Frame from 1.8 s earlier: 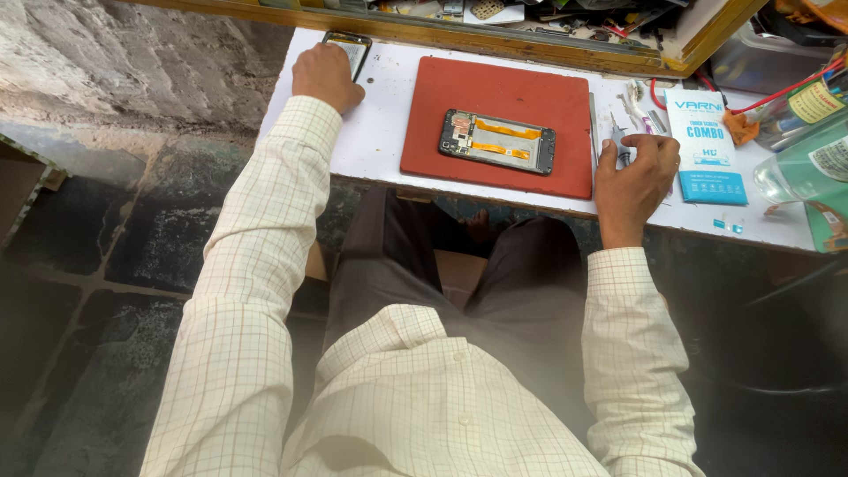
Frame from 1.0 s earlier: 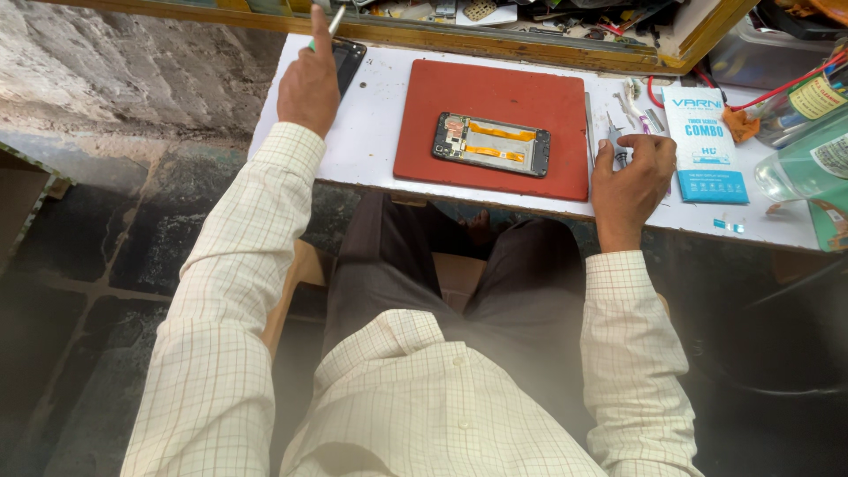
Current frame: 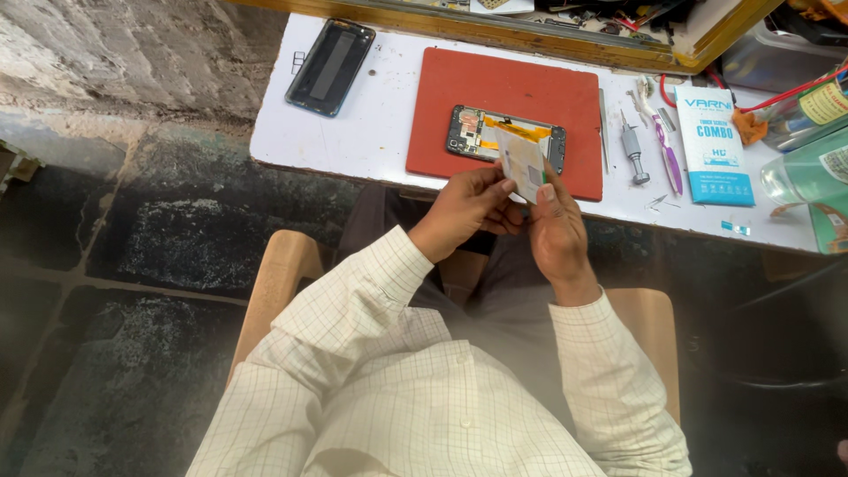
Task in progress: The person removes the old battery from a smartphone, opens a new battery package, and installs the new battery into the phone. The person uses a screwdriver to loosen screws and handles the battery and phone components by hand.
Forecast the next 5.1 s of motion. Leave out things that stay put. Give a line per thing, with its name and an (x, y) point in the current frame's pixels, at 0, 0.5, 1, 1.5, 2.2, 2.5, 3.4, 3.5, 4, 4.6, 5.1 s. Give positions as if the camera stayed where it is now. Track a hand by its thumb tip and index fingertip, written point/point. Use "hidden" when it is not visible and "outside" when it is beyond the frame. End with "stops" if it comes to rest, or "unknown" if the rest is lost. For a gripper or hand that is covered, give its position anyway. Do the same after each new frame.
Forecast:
white phone battery with green sticker: (521, 164) (522, 143) (512, 138) (505, 138) (510, 139) (513, 123) (508, 107) (507, 106) (507, 106) (501, 103) (503, 90)
opened black smartphone: (505, 140) (501, 140) (497, 136) (496, 136) (502, 137) (503, 113) (512, 89) (511, 89) (511, 89) (502, 88) (497, 83)
left hand: (511, 180)/(520, 191) (456, 137)/(454, 121) (463, 153)/(471, 139) (465, 153)/(469, 139) (473, 161)/(467, 145) (479, 127)/(443, 66) (502, 84)/(498, 86) (502, 83)/(498, 84) (503, 84)/(500, 84) (495, 81)/(491, 82) (502, 86)/(483, 81)
right hand: (548, 184)/(528, 149) (523, 175)/(521, 129) (515, 166)/(503, 137) (507, 167)/(496, 137) (509, 164)/(508, 117) (509, 121)/(512, 95) (538, 56)/(559, 50) (537, 55)/(560, 47) (532, 57)/(554, 48) (499, 114)/(530, 80) (503, 137)/(514, 102)

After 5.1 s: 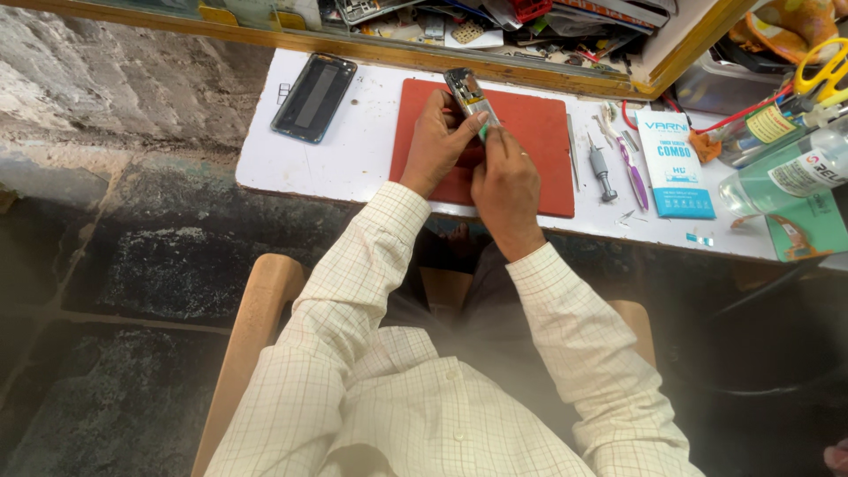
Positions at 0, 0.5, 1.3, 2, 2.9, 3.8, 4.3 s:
white phone battery with green sticker: (482, 117) (474, 144) (489, 142) (493, 158) stops
opened black smartphone: (477, 110) (472, 148) (485, 148) (485, 159) stops
purple and white toothbrush: (625, 156) (625, 156) (620, 139) (635, 136) (500, 200) (623, 162) (620, 147)
left hand: (481, 113)/(463, 109) (448, 153)/(435, 127) (453, 155)/(454, 140) (455, 185)/(458, 144) (442, 167)/(456, 170) (444, 181)/(451, 175) (457, 186)/(458, 146)
right hand: (484, 160)/(493, 127) (512, 159)/(496, 142) (622, 153)/(629, 143) (642, 157)/(645, 142) (511, 202)/(506, 192) (628, 170)/(631, 162) (616, 154)/(625, 150)

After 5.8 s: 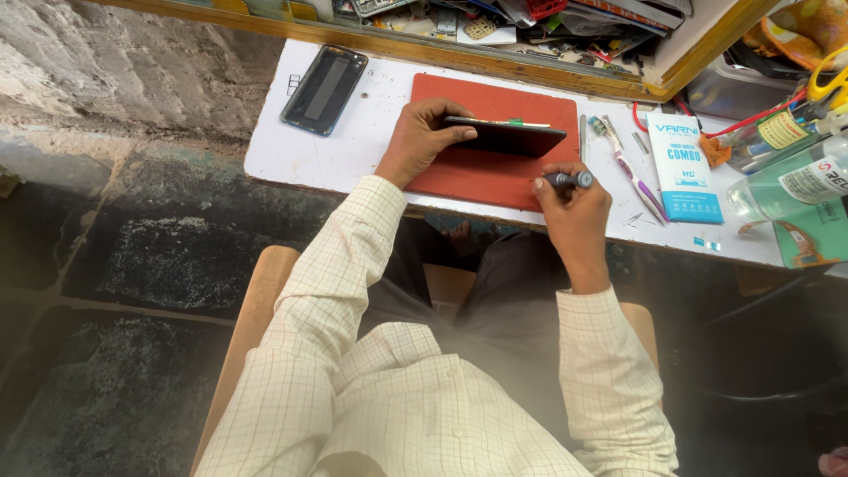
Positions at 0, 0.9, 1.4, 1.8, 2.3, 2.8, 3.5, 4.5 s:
gray precision screwdriver: (567, 180) (553, 125) stops
right hand: (537, 179)/(545, 170) (522, 132)/(537, 115) stops

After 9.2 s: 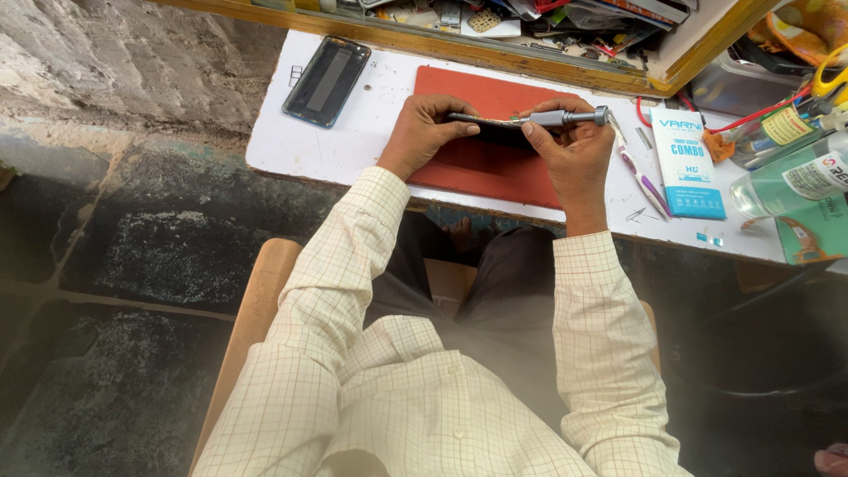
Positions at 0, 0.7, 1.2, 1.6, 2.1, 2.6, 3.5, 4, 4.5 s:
white phone battery with green sticker: (505, 121) (504, 120) (504, 121) (505, 120) (505, 121) (505, 121) (505, 122) (514, 125) (507, 151)
opened black smartphone: (502, 135) (502, 135) (502, 136) (502, 135) (502, 135) (502, 136) (502, 136) (504, 134) (499, 153)
gray precision screwdriver: (558, 118) (557, 117) (556, 118) (556, 118) (556, 118) (557, 118) (557, 119) (611, 156) (611, 170)
left hand: (476, 130)/(476, 119) (476, 130)/(475, 119) (475, 130)/(475, 119) (475, 130)/(475, 119) (475, 131)/(474, 118) (475, 130)/(475, 119) (474, 131)/(474, 119) (473, 133)/(475, 119) (462, 164)/(466, 145)
right hand: (525, 124)/(539, 107) (525, 124)/(539, 108) (525, 124)/(538, 109) (524, 124)/(538, 108) (524, 124)/(537, 109) (525, 125)/(538, 108) (525, 126)/(538, 111) (586, 152)/(604, 138) (614, 162)/(605, 157)

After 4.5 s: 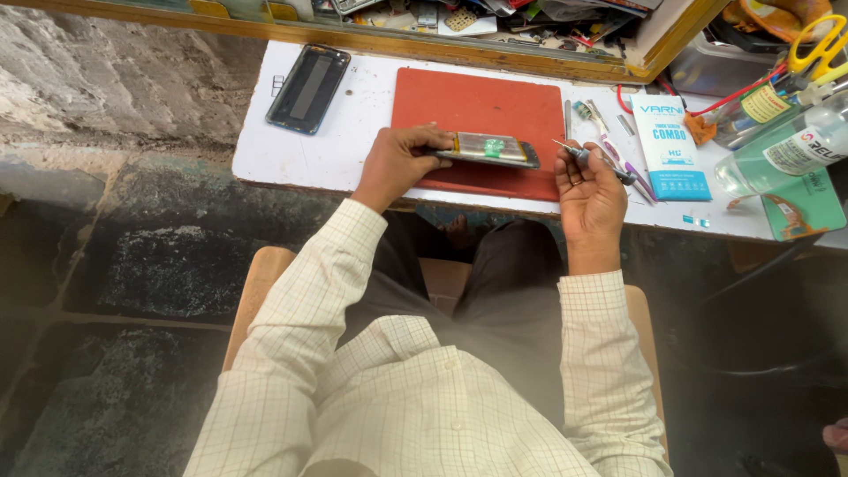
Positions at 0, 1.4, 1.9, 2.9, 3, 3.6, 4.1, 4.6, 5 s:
gray precision screwdriver: (594, 160) (729, 110) (722, 110) (598, 214) (621, 211) (710, 196) (752, 166) (715, 155) (716, 164)
left hand: (446, 162)/(449, 143) (444, 180)/(443, 163) (445, 179)/(442, 160) (524, 205)/(509, 219) (537, 195)/(523, 212) (611, 172)/(591, 186) (623, 183)/(629, 174) (627, 180)/(629, 175) (598, 188)/(598, 178)
right hand: (596, 153)/(588, 148) (695, 107)/(721, 99) (674, 115)/(711, 97) (547, 220)/(574, 205) (567, 213)/(598, 198) (673, 181)/(700, 174) (724, 157)/(759, 155) (710, 159)/(708, 152) (639, 155)/(645, 143)

